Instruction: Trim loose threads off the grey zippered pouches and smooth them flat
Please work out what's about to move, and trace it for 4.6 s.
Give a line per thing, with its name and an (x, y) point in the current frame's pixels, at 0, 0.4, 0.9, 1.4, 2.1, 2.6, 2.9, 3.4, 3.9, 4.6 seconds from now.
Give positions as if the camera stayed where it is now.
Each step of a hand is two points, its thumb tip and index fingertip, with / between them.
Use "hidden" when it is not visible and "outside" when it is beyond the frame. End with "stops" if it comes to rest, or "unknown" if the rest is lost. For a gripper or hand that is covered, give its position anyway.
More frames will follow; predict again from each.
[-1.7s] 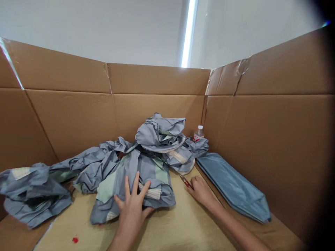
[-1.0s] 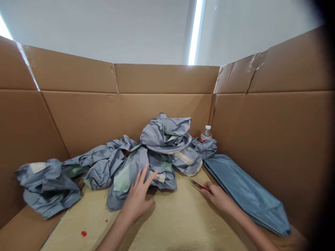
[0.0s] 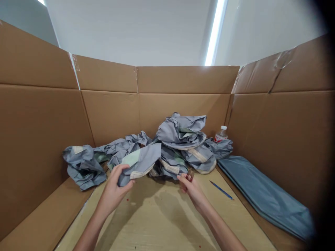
red thread snips: (189, 178) (187, 180) (215, 208) (222, 205) (229, 222) (181, 228) (167, 232) (164, 240) stops
grey pouch with cream zipper: (140, 163) (127, 178) (158, 204) (171, 189) (172, 200) (168, 203) (169, 205) stops
left hand: (131, 178)/(128, 168) (84, 187)/(93, 179) (118, 205)/(121, 207) (136, 217)/(124, 198) (157, 219)/(154, 239) (149, 222)/(149, 242) (149, 221)/(144, 246) (147, 224)/(145, 245) stops
right hand: (176, 175)/(185, 182) (175, 178)/(178, 182) (199, 198)/(196, 204) (206, 195)/(210, 205) (209, 209)/(215, 219) (176, 233)/(174, 221) (168, 231)/(165, 225) (165, 237)/(161, 234) (165, 237)/(162, 240) (166, 237)/(168, 250)

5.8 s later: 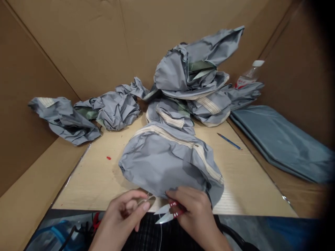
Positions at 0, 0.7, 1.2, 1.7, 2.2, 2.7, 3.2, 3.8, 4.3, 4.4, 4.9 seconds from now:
red thread snips: (171, 211) (182, 207) (182, 212) (179, 214) (178, 214) (178, 214) (172, 216) (168, 216) (169, 215) (166, 211) (165, 210)
grey pouch with cream zipper: (170, 166) (177, 171) stops
left hand: (147, 199)/(146, 201) (158, 204)/(162, 206) (163, 196)/(159, 205) (164, 198)/(161, 210) (164, 201)/(157, 212) (163, 201)/(158, 212) (156, 198)/(151, 207) (157, 197)/(151, 206) (156, 195)/(150, 205) (154, 192)/(148, 203) (152, 192)/(146, 204)
right hand: (177, 195)/(167, 198) (185, 211)/(186, 209) (186, 216)/(182, 209) (184, 218)/(181, 210) (185, 217)/(181, 211) (184, 216)/(181, 210) (177, 222)/(175, 212) (173, 217)/(170, 213) (173, 217)/(171, 212) (172, 217)/(170, 206) (169, 214)/(166, 208)

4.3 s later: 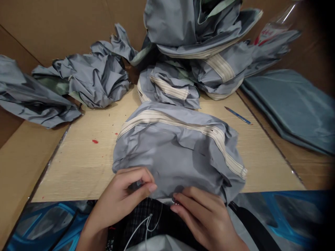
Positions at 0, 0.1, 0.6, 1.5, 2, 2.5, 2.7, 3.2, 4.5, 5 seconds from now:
red thread snips: (172, 201) (168, 197) (166, 196) (169, 194) (171, 196) (185, 211) (192, 198) (218, 168) (202, 178) (201, 178)
grey pouch with cream zipper: (178, 152) (178, 151) (178, 150) (178, 150) (177, 152) (175, 151) (177, 147) (181, 143) (201, 139) (201, 139)
left hand: (155, 182)/(148, 193) (152, 178)/(146, 191) (150, 179)/(144, 192) (148, 196)/(143, 203) (127, 186)/(123, 196) (68, 155)/(48, 136) (112, 167)/(104, 146) (156, 148)/(155, 155) (178, 156)/(177, 166) (178, 156)/(177, 168)
right hand: (176, 203)/(173, 197) (174, 203)/(172, 192) (172, 200)/(167, 194) (176, 198)/(173, 190) (175, 206)/(175, 189) (190, 189)/(179, 186) (190, 181)/(179, 186) (201, 180)/(207, 157) (202, 182)/(206, 172) (203, 182)/(206, 173)

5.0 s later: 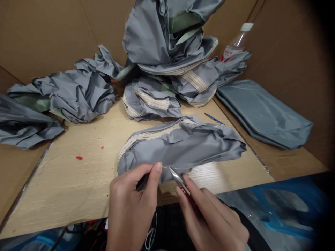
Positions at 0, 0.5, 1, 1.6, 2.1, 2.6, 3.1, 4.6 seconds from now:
red thread snips: (181, 183) (190, 185) (194, 184) (197, 185) (202, 184) (195, 185) (196, 186) (208, 165)
grey pouch with cream zipper: (179, 147) (179, 147) (178, 147) (179, 147) (179, 147) (177, 148) (177, 148) (170, 149)
left hand: (159, 165)/(160, 177) (157, 164)/(157, 178) (157, 164)/(157, 177) (157, 166)/(157, 178) (157, 165)/(156, 179) (156, 165)/(155, 179) (156, 164)/(155, 178) (151, 168)/(151, 164)
right hand: (183, 188)/(184, 179) (191, 189)/(193, 181) (195, 185)/(197, 177) (197, 187)/(199, 179) (199, 187)/(202, 177) (195, 188)/(198, 179) (196, 189)/(196, 180) (192, 163)/(202, 158)

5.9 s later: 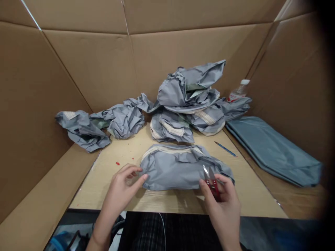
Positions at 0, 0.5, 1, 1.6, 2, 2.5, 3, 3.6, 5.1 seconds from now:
red thread snips: (211, 183) (214, 188) (164, 167) (164, 176) (165, 183) stops
left hand: (142, 172)/(141, 172) (147, 179)/(147, 183) (153, 173)/(152, 171) (152, 176)/(151, 183) (149, 178)/(148, 186) (149, 178)/(149, 185) (148, 180)/(149, 185) (148, 179)/(149, 186) (154, 183)/(155, 184)
right hand: (201, 179)/(209, 177) (203, 186)/(205, 180) (162, 170)/(160, 166) (162, 179)/(161, 174) (166, 186)/(164, 175) (166, 190)/(164, 181) (165, 188)/(163, 181) (164, 190)/(162, 182) (166, 187)/(165, 181)

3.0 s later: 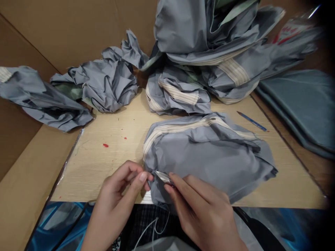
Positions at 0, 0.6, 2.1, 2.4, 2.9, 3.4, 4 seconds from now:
red thread snips: (166, 178) (165, 181) (168, 179) (168, 178) (181, 180) (194, 184) (198, 188)
grey pouch with cream zipper: (206, 158) (206, 158) (206, 158) (207, 159) (209, 160) (209, 160) (211, 163)
left hand: (145, 174)/(147, 180) (144, 173)/(146, 181) (153, 176)/(155, 178) (153, 177)/(155, 180) (143, 175)/(143, 169) (105, 153)/(104, 153) (143, 164)/(145, 161)
right hand: (171, 187)/(167, 176) (169, 189)/(166, 178) (172, 185)/(169, 176) (171, 186)/(168, 179) (181, 183)/(180, 173) (195, 187)/(195, 178) (198, 193)/(198, 183)

